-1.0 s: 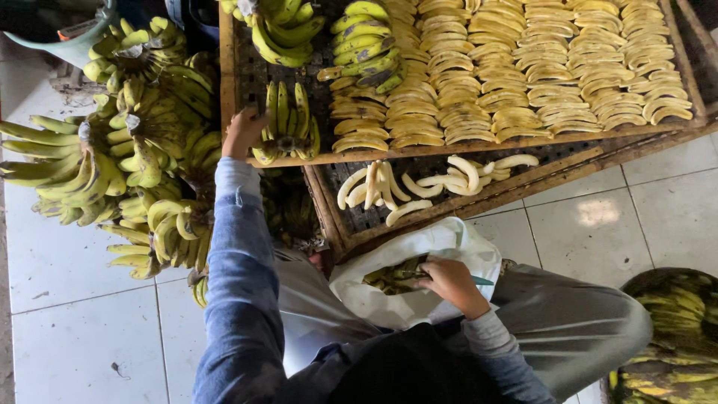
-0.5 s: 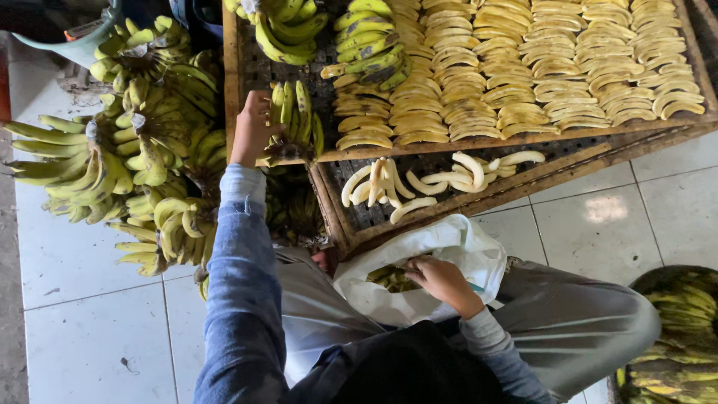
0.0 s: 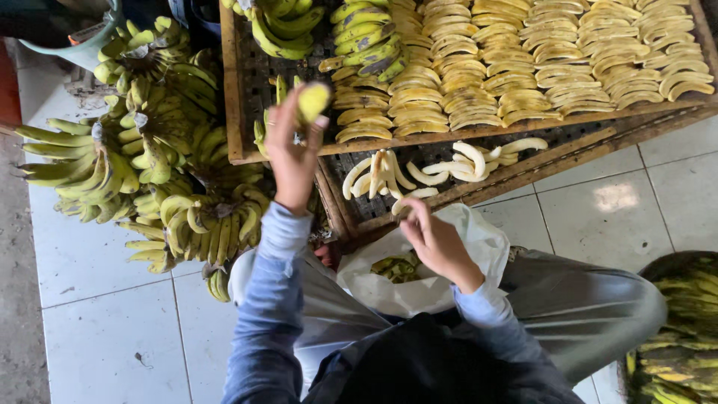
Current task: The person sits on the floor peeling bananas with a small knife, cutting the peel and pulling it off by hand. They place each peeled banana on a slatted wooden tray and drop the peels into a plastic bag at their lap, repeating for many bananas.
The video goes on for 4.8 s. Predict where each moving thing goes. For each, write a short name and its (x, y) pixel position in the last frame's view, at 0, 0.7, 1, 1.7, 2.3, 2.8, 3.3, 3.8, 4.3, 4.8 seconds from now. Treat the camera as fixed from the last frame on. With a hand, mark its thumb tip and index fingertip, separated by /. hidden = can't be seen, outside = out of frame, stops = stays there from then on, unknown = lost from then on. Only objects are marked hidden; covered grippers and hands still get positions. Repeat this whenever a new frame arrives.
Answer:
small knife with turquoise handle: (464, 245) (440, 176) (422, 164) (450, 253) (426, 182) (422, 170) (454, 226) (481, 275) (474, 271) (470, 272)
small bunch of green bananas: (276, 121) (276, 121) (276, 121) (276, 121) (276, 121) (276, 121) (276, 121) (299, 117) (292, 130) (286, 117)
single banana: (311, 104) (417, 173) (408, 171) (355, 148) (395, 168) (392, 164) (364, 158) (344, 170) stops
single banana: hidden hidden hidden hidden hidden hidden hidden (277, 114) (264, 114) (262, 117)
left hand: (323, 121)/(301, 91) (416, 187)/(411, 157) (399, 177)/(400, 154) (357, 155)/(342, 128) (384, 163)/(397, 156) (398, 159)/(396, 151) (378, 157)/(359, 144) (306, 113)/(277, 96) (279, 125)/(261, 108) (276, 127)/(283, 116)
right hand: (402, 228)/(406, 204) (436, 177)/(446, 157) (428, 168)/(433, 160) (443, 249)/(449, 254) (412, 169)/(413, 171) (407, 164)/(410, 163) (430, 246)/(428, 243) (422, 264)/(427, 258) (417, 259)/(423, 257) (412, 259)/(420, 256)

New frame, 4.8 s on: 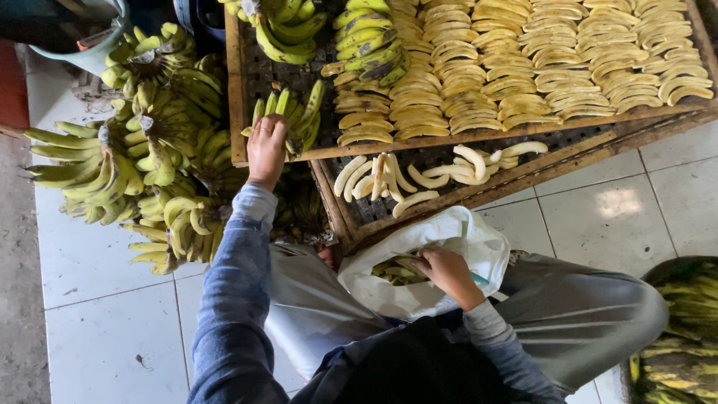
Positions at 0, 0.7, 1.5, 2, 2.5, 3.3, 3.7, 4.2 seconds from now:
small knife with turquoise handle: (471, 276) (439, 181) (467, 219) (444, 221) (433, 207) (430, 210) (425, 215) (472, 225)
single banana: (266, 121) (419, 175) (380, 193) (386, 166) (404, 176) (408, 167) (404, 173) (374, 173)
left hand: (279, 132)/(286, 120) (419, 187)/(415, 150) (405, 200)/(388, 167) (387, 174)/(387, 153) (396, 177)/(393, 157) (389, 166)/(397, 147) (402, 172)/(394, 144) (383, 167)/(373, 138)
right hand: (413, 263)/(421, 260) (429, 188)/(437, 159) (472, 189)/(458, 203) (429, 226)/(438, 222) (424, 176)/(420, 180) (438, 161)/(423, 171) (436, 164)/(420, 178) (463, 201)/(447, 203)

